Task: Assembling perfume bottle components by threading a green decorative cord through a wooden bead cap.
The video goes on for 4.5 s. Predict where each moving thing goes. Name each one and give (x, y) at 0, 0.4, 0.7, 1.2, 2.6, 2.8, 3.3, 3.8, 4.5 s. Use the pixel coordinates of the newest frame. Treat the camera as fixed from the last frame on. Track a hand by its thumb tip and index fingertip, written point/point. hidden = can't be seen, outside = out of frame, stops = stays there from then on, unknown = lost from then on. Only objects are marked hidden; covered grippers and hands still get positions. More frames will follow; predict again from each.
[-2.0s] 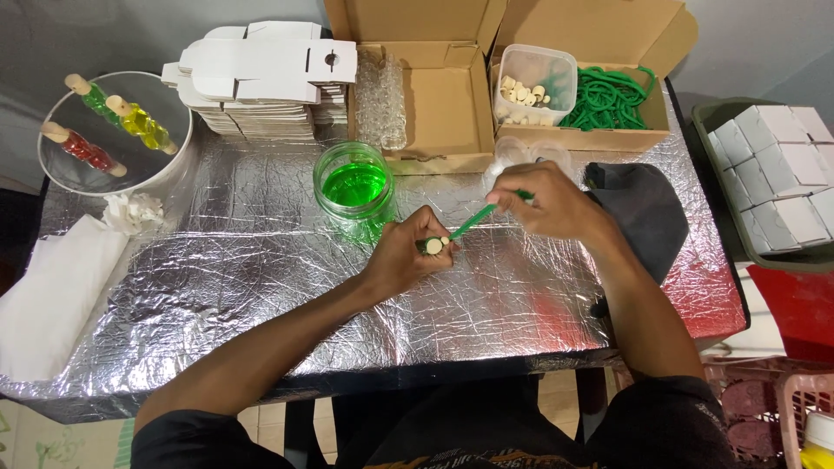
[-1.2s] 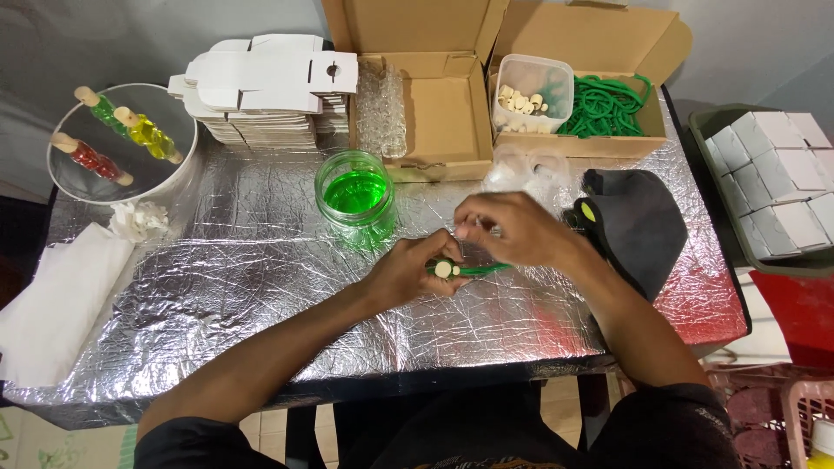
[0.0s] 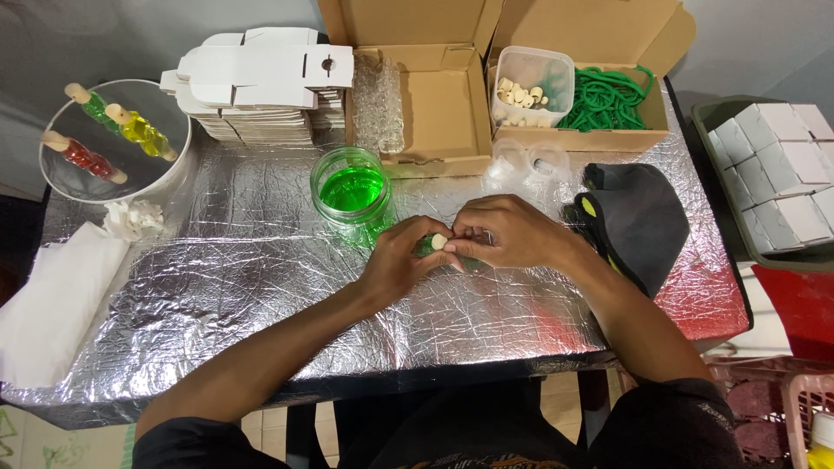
right hand: (450, 250)/(462, 245) (454, 248)/(458, 247) (450, 246)/(459, 244) (451, 246)/(460, 246) (467, 254)/(465, 249) (467, 258)/(464, 250) (472, 254)/(452, 240) (475, 256)/(460, 247) (468, 257)/(452, 247)

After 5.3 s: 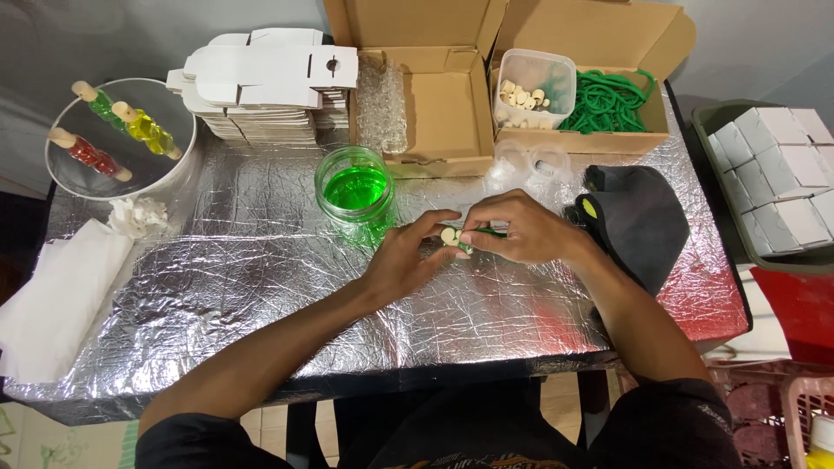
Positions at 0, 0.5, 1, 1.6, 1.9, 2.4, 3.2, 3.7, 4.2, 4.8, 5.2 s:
small green perfume bottle with wooden cap and green cord: (450, 238) (446, 236) (438, 236) (438, 235) (445, 236) (453, 245) (464, 232) (473, 226) stops
left hand: (457, 255)/(456, 218) (463, 250)/(462, 226) (455, 242)/(451, 231) (453, 243)/(453, 230) (460, 250)/(451, 210) (462, 265)/(453, 211) (448, 257)/(452, 219) (453, 254)/(453, 248) (454, 256)/(454, 251) stops
right hand: (465, 240)/(464, 246) (467, 241)/(464, 244) (485, 203)/(487, 218) (566, 135)/(556, 155) (484, 194)/(478, 183) (459, 239)/(447, 228) (470, 236)/(463, 222) (477, 235)/(471, 221) (476, 233)/(467, 214) (473, 236)/(465, 212) (470, 240)/(461, 213)

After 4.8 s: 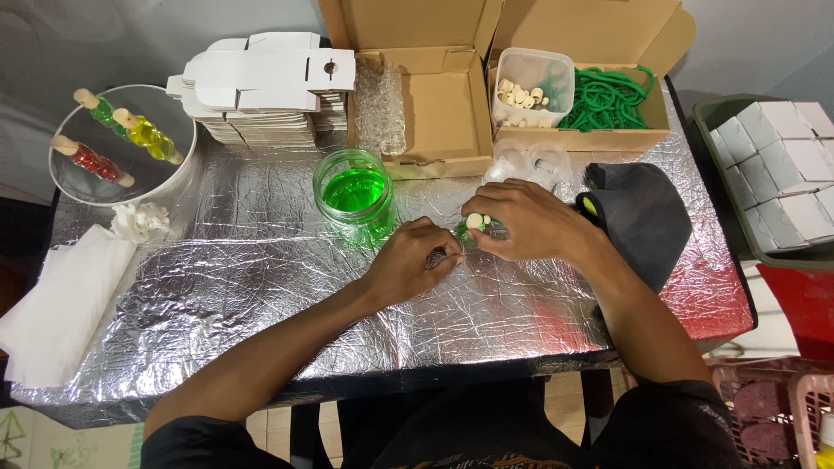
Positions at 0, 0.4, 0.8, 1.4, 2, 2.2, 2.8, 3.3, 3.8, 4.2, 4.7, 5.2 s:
small green perfume bottle with wooden cap and green cord: (472, 224) (469, 227) (469, 227) (469, 228) (470, 227) (470, 228) (464, 230) (462, 234) stops
left hand: (453, 261)/(456, 257) (455, 261)/(456, 256) (457, 262)/(455, 258) (456, 262)/(454, 258) (456, 262)/(456, 258) (456, 262)/(457, 258) (455, 253)/(447, 224) (453, 249)/(453, 229) stops
right hand: (471, 237)/(464, 213) (468, 241)/(460, 213) (468, 240)/(459, 213) (469, 244)/(457, 213) (467, 237)/(468, 222) (466, 236)/(469, 226) (460, 238)/(458, 227) (461, 244)/(455, 230) (469, 236)/(471, 234) (473, 237)/(474, 239) (471, 239)/(474, 241) (471, 247)/(469, 245)

